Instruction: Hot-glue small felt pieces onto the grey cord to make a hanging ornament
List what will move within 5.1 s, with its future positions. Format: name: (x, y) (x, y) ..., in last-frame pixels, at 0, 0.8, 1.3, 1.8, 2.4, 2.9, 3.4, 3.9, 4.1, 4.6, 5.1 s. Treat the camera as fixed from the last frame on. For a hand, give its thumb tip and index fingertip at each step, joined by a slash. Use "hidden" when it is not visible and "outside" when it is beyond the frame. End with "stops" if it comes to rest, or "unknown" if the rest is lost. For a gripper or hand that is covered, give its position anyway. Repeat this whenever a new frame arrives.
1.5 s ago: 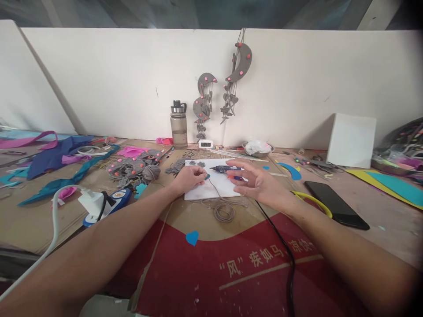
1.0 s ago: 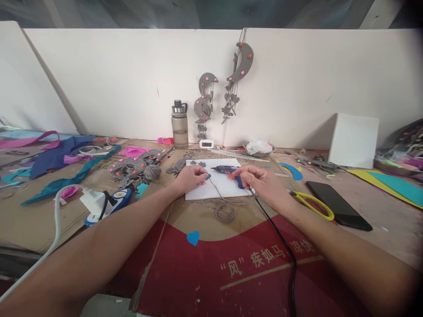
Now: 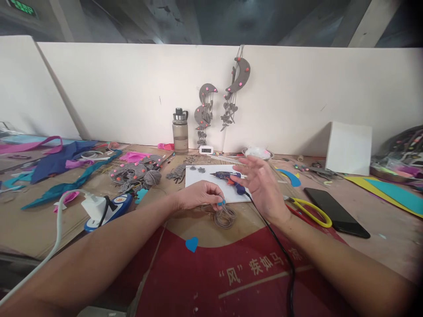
blue hot glue gun: (233, 180) (233, 180) (233, 180) (233, 180) (233, 180) (233, 180) (233, 180) (231, 178) (228, 177) (231, 155) (226, 161)
grey cord: (225, 216) (224, 215) (218, 227) (216, 218) (220, 218) stops
small blue felt piece: (221, 203) (211, 180) (205, 172) (205, 176) (206, 176) (204, 175) (203, 174) (208, 180) (208, 181) (204, 175) (197, 168)
left hand: (226, 202)/(224, 204) (212, 179)/(211, 182) (206, 171)/(203, 174) (208, 173)/(205, 177) (208, 173)/(204, 177) (207, 173)/(203, 176) (206, 172)/(203, 176) (210, 179)/(207, 181) (210, 180)/(207, 181) (207, 173)/(203, 177) (199, 166)/(197, 169)
right hand: (262, 168)/(251, 160) (223, 202)/(225, 207) (220, 250)/(214, 227) (221, 219)/(207, 219) (222, 218)/(213, 215) (223, 207)/(219, 200) (233, 193)/(230, 195) (233, 182)/(240, 185) (230, 185)/(238, 185) (227, 168)/(229, 161) unknown

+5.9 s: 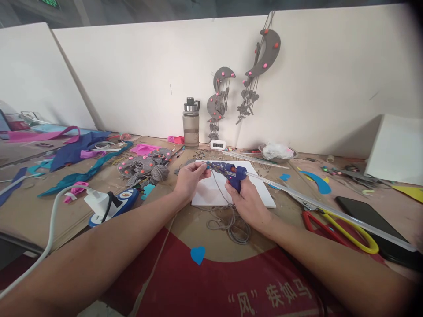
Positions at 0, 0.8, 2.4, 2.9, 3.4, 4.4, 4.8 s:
blue hot glue gun: (233, 173) (233, 172) (235, 172) (243, 176) (250, 180) stops
left hand: (209, 164)/(207, 167) (209, 164)/(207, 167) (206, 162)/(204, 165) (207, 163)/(205, 166) (210, 164)/(208, 168) (214, 168)/(213, 173) (214, 170)/(212, 175)

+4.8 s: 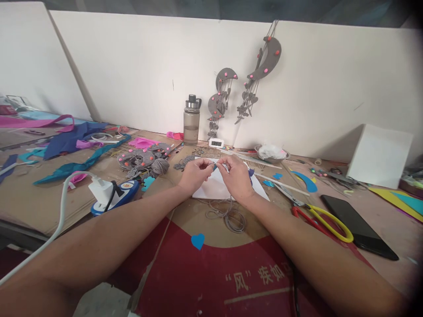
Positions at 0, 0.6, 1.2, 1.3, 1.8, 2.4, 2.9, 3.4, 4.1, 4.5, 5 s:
grey cord: (231, 216) (231, 215) (230, 215) (231, 215) (230, 215) (230, 215) (231, 215) (231, 215) (212, 205) (234, 211) (240, 206)
small blue felt piece: (215, 165) (216, 167) (215, 169) (214, 169) (213, 166) (215, 170) (212, 165) (209, 164) (201, 159) (204, 157) (208, 163)
left hand: (215, 166)/(212, 170) (214, 168)/(214, 170) (213, 172)/(213, 174) (211, 171)/(211, 174) (210, 168)/(211, 170) (216, 170)/(216, 171) (209, 167)/(210, 168) (208, 164)/(206, 165) (202, 157)/(200, 159) (203, 156)/(201, 158) (208, 162)/(206, 163)
right hand: (219, 164)/(218, 165) (221, 167)/(218, 168) (219, 169)/(217, 170) (218, 169)/(216, 171) (218, 166)/(216, 167) (220, 168)/(219, 171) (218, 169)/(217, 171) (218, 170)/(216, 173) (212, 214)/(210, 223) (232, 195)/(242, 218) (257, 171)/(258, 174)

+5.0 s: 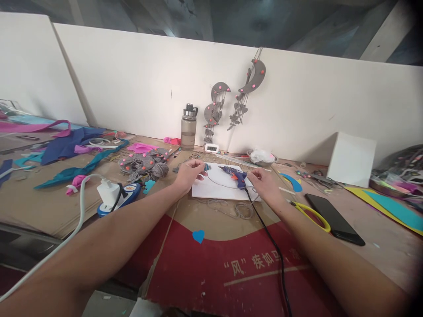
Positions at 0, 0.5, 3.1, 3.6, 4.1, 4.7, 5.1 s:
blue hot glue gun: (237, 175) (237, 175) (235, 165) (233, 165) (233, 165) (228, 169) (226, 170)
grey cord: (235, 205) (231, 207) (222, 210) stops
small blue felt piece: (206, 166) (199, 145) (203, 165) stops
left hand: (206, 165)/(204, 166) (199, 143)/(196, 146) (205, 163)/(201, 166) stops
right hand: (250, 173)/(250, 176) (238, 179)/(230, 173) (227, 175)/(228, 166) (228, 175)/(228, 170) (228, 175)/(229, 169) (225, 177)/(225, 171) (223, 178)/(223, 173)

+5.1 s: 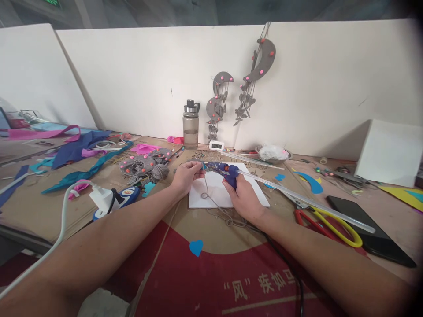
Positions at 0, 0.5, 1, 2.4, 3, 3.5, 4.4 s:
blue hot glue gun: (227, 172) (227, 173) (227, 173) (226, 174) (226, 174) (239, 170) (244, 181)
grey cord: (227, 217) (226, 216) (227, 217) (227, 218) (227, 218) (230, 216) (223, 208)
right hand: (225, 181)/(226, 174) (225, 182)/(225, 174) (225, 182)/(225, 173) (226, 182)/(226, 173) (226, 183)/(226, 175) (238, 174)/(242, 179) (207, 164)/(210, 163)

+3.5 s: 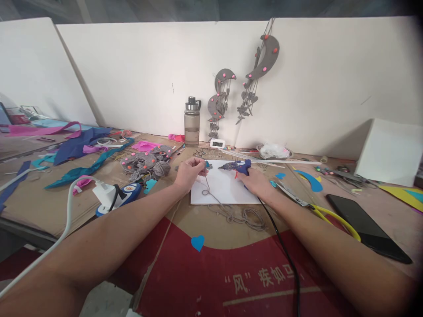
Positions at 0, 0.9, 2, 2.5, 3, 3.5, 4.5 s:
blue hot glue gun: (240, 167) (245, 176) stops
grey cord: (231, 213) (224, 205) (229, 211) (232, 214) stops
left hand: (207, 164)/(205, 165) (204, 159)/(205, 159) (210, 163)/(209, 164) (215, 164)/(215, 164) (209, 162)/(207, 163) (211, 161)/(209, 163) (211, 163)/(212, 167)
right hand: (239, 172)/(243, 177) (209, 161)/(212, 160) (215, 162)/(217, 163) (217, 163)/(216, 165) (215, 167)/(215, 165) (216, 164)/(218, 169) (219, 168)/(217, 171)

